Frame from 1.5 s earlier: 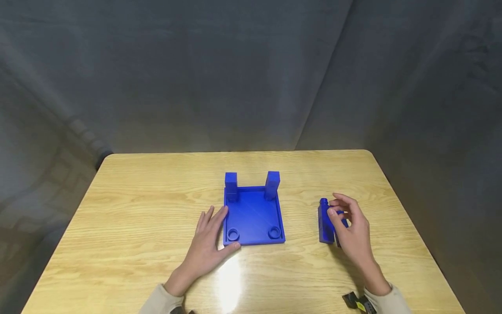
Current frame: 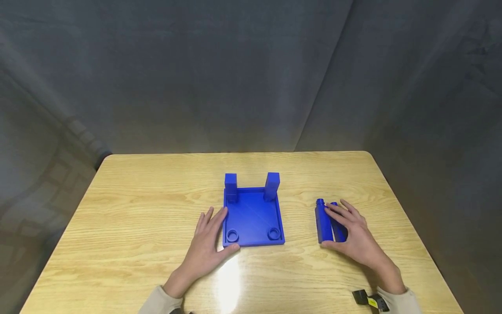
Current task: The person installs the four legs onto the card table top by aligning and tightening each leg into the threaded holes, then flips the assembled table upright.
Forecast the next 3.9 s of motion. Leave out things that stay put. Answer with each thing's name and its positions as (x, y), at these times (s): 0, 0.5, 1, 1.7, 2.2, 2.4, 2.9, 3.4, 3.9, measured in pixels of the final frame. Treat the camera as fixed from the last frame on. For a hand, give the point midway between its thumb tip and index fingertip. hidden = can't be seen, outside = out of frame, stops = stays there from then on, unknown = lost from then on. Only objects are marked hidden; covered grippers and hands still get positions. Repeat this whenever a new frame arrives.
blue square table leg: (323, 222) (316, 222) (315, 222) (314, 218) (313, 211) (314, 209) (318, 210) (318, 207) (300, 203)
right hand: (327, 228) (318, 227) (317, 228) (317, 224) (329, 215) (334, 212) (336, 210) (338, 205) (317, 197)

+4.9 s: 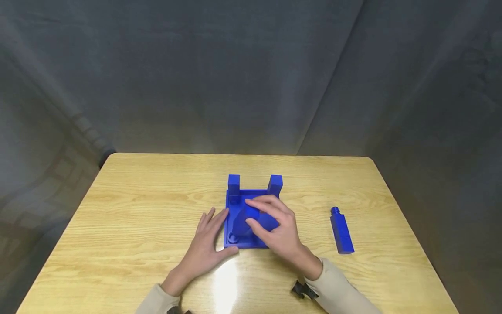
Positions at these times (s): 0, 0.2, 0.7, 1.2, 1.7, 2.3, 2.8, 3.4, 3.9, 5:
blue square table leg: (244, 221) (239, 225) (237, 225) (235, 229) stops
right hand: (248, 214) (244, 219) (239, 222) (233, 228) (236, 224) (238, 228) (239, 227) stops

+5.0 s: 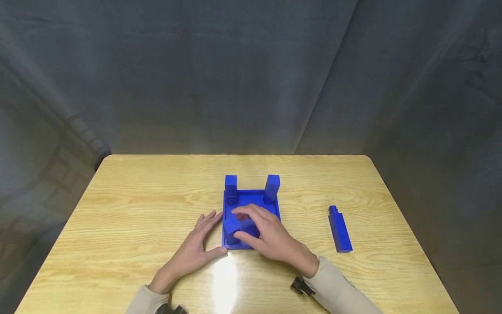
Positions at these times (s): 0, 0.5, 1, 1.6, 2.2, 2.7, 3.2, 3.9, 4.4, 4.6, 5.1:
right hand: (235, 225) (233, 225) (232, 226) (231, 230) (228, 230) (232, 227) (234, 229) (230, 227) (230, 227) (233, 224) (275, 220)

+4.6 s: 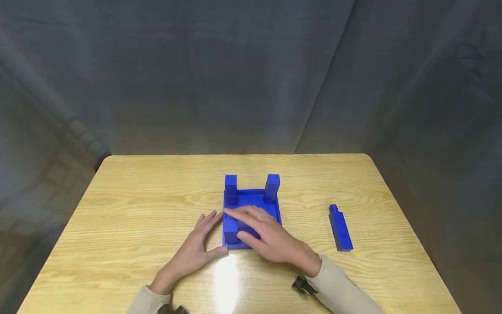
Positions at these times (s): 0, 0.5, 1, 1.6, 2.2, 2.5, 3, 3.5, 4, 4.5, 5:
blue square table leg: (340, 229) (340, 229) (340, 229) (340, 229) (340, 227) (340, 226) (340, 224) (342, 221) (337, 217) (310, 214) (292, 213)
right hand: (233, 224) (275, 220) (320, 226) (339, 220) (342, 224) (344, 226) (350, 224) (356, 219) (357, 216) (319, 210) (297, 207)

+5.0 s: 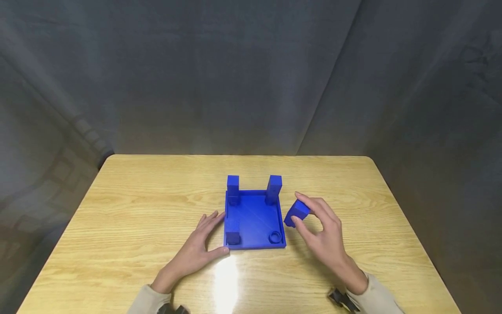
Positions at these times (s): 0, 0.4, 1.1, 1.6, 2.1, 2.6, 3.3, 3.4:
blue square table leg: (297, 213) (291, 218) (280, 226) stops
right hand: (299, 208) (293, 212) (280, 223) (278, 227) (285, 222) stops

